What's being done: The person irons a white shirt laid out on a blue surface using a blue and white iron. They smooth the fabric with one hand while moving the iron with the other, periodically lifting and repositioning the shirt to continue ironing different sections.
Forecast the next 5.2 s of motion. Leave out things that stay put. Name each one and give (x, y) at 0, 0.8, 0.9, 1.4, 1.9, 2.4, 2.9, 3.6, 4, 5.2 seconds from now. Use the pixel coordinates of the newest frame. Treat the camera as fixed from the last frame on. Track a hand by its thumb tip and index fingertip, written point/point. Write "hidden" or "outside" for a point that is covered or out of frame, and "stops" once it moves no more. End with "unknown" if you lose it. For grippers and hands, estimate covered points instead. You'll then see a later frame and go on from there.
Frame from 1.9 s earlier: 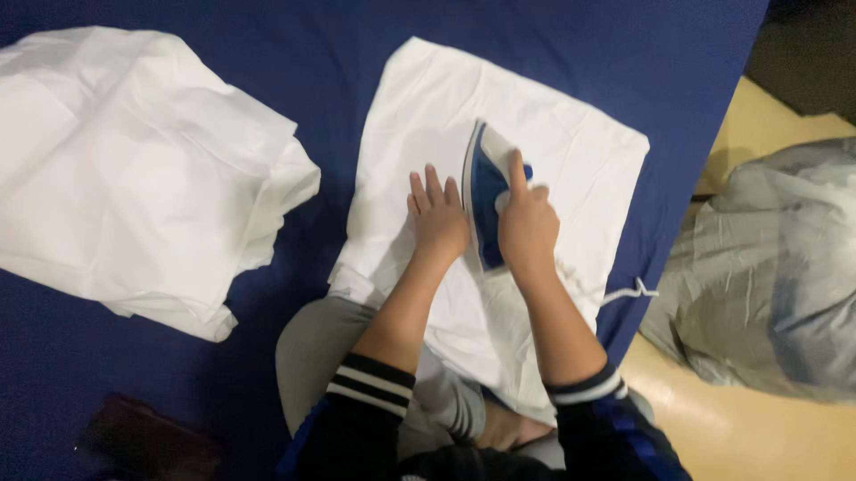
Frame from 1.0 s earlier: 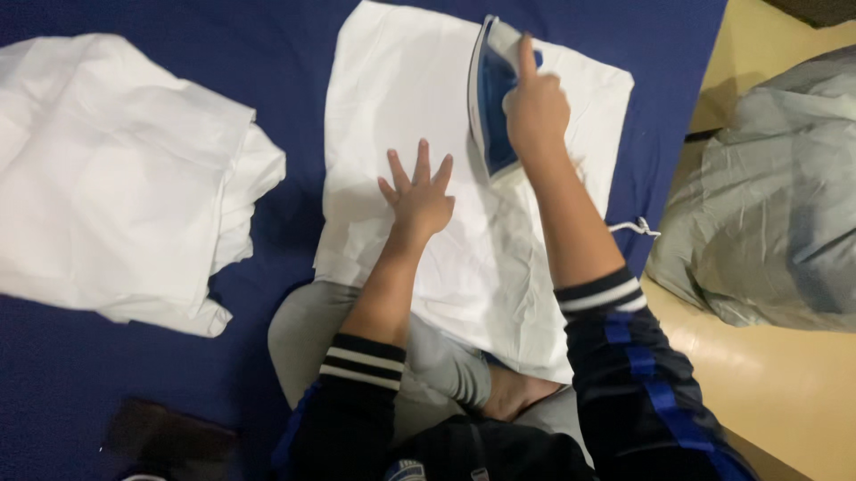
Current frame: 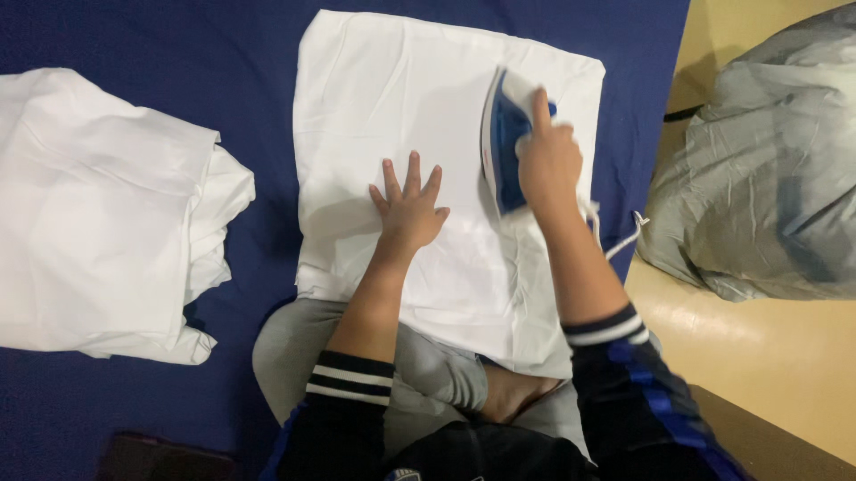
blue and white iron: (518, 144) (557, 105) (560, 135) (579, 120) (586, 160) (582, 203) (571, 229) (551, 238) (540, 173) (493, 190)
right hand: (534, 144)/(542, 92) (583, 98)/(585, 41) (580, 131)/(585, 82) (594, 113)/(611, 60) (597, 152)/(620, 103) (599, 209)/(609, 160) (588, 241)/(595, 190) (566, 246)/(572, 199) (552, 168)/(562, 118) (510, 187)/(505, 138)

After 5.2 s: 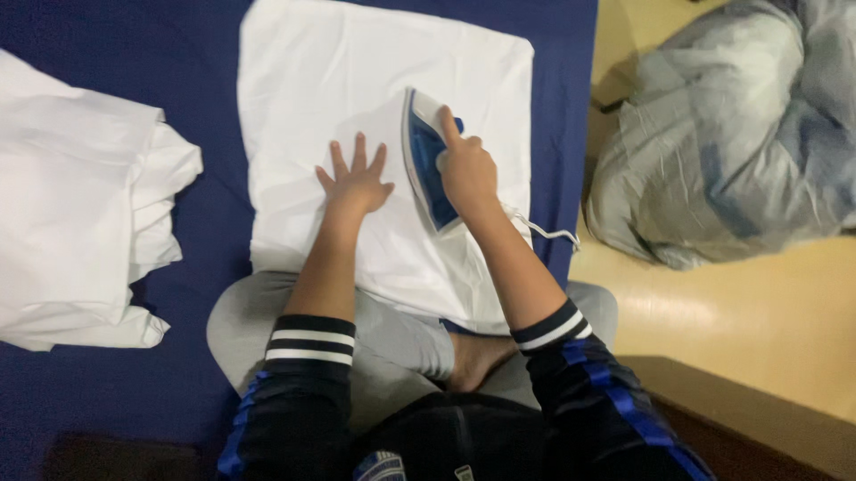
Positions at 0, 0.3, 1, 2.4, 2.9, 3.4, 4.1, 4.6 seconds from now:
blue and white iron: (439, 160) (451, 232) (441, 229) (375, 187) (374, 212) (345, 193) (434, 205) (412, 158)
left hand: (392, 183)/(380, 147) (391, 206)/(379, 167) (374, 214)/(349, 170) (338, 228)/(293, 187) (312, 237)/(277, 197) (313, 235)/(278, 208) (310, 239)/(279, 210) (353, 218)/(336, 181)
right hand: (454, 156)/(444, 110) (470, 237)/(457, 189) (462, 227)/(442, 185) (393, 184)/(364, 142) (383, 213)/(348, 184) (351, 187)/(308, 161) (457, 206)/(417, 175) (436, 153)/(409, 111)

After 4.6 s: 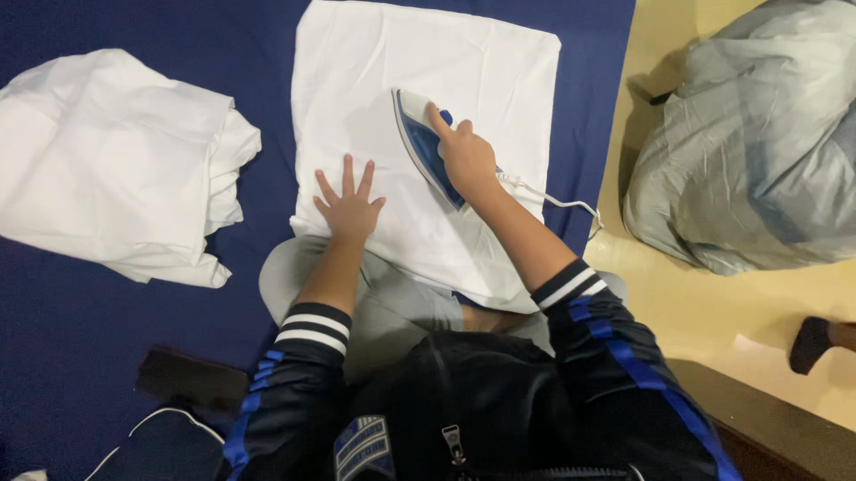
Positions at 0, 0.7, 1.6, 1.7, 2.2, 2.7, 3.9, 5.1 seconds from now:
blue and white iron: (433, 147) (533, 128) (538, 163) (541, 153) (513, 173) (505, 130) (467, 139) (434, 123)
left hand: (381, 198)/(369, 165) (382, 196)/(381, 158) (396, 190)/(380, 157) (395, 190)/(380, 156) (406, 184)/(393, 152) (401, 185)/(392, 153) (400, 188)/(392, 154) (386, 170)/(369, 141)
right hand: (455, 143)/(432, 106) (547, 124)/(549, 84) (547, 171)/(557, 129) (551, 153)/(562, 112) (524, 179)/(526, 138) (516, 126)/(519, 86) (461, 119)/(471, 100) (424, 107)/(436, 78)

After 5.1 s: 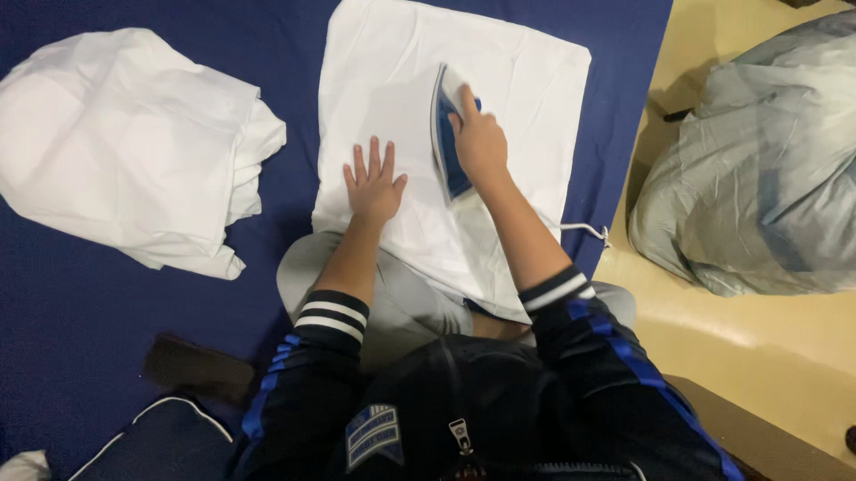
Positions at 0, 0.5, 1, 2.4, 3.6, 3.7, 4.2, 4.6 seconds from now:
blue and white iron: (459, 131) (434, 106) (415, 102) (360, 96) (549, 159) (553, 161) (584, 114) (571, 168)
left hand: (405, 174)/(390, 143) (389, 167)/(363, 139) (383, 174)/(358, 139) (365, 174)/(349, 152) (364, 181)/(366, 139) (365, 179)/(365, 140) (406, 172)/(389, 143) (404, 171)/(386, 145)
right hand: (451, 114)/(465, 86) (425, 84)/(436, 55) (408, 84)/(418, 55) (352, 90)/(345, 53) (552, 141)/(564, 113) (555, 145)/(569, 118) (588, 86)/(609, 62) (576, 148)/(595, 126)

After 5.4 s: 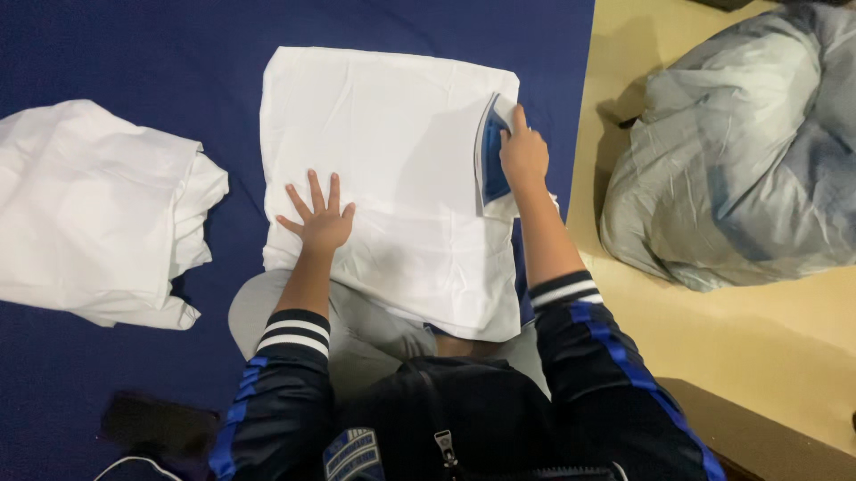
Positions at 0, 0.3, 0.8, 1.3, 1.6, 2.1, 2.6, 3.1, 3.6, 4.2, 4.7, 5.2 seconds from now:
blue and white iron: (503, 155) (490, 209) (477, 194) (465, 173) (456, 190) (445, 176) (429, 149) (410, 133) (389, 139) (370, 114) (363, 146) (347, 175)
left hand: (350, 203)/(332, 176) (352, 220)/(333, 192) (346, 224)/(325, 195) (366, 220)/(353, 188) (374, 220)/(355, 189) (374, 220)/(356, 189) (373, 217)/(356, 187) (371, 217)/(354, 188) (372, 215)/(355, 183) (344, 184)/(321, 161) (335, 186)/(309, 160) (332, 199)/(297, 168)
right hand: (505, 131)/(518, 107) (486, 195)/(497, 169) (475, 177)/(487, 152) (462, 156)/(474, 129) (454, 174)/(466, 151) (442, 165)/(455, 140) (426, 130)/(437, 105) (405, 111)/(412, 81) (382, 121)/(389, 91) (361, 92)/(367, 60) (356, 132)/(361, 103) (339, 169)/(338, 137)

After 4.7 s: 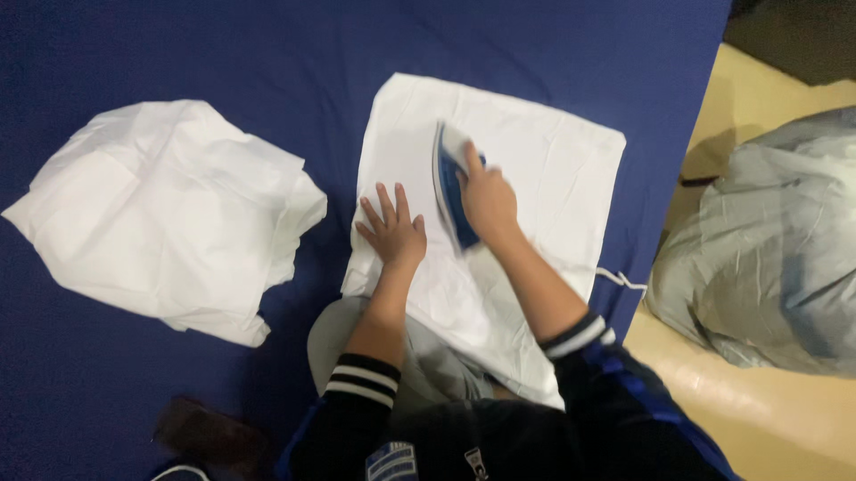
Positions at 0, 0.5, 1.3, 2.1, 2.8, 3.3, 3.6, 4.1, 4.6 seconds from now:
blue and white iron: (461, 187) (442, 215) (417, 182) (481, 229) (542, 228) (554, 198) (552, 230) (561, 192) (593, 182)
left hand: (419, 219)/(397, 188) (412, 230)/(383, 193) (388, 200)/(375, 184) (434, 266)/(426, 234) (468, 263)/(457, 232) (464, 253)/(453, 223) stops
right hand: (459, 174)/(468, 144) (435, 208)/(439, 175) (405, 174)/(392, 141) (482, 215)/(484, 184) (550, 213)/(564, 187) (566, 183)/(580, 155) (558, 223)/(572, 194) (572, 176)/(585, 147) (608, 168)/(625, 139)

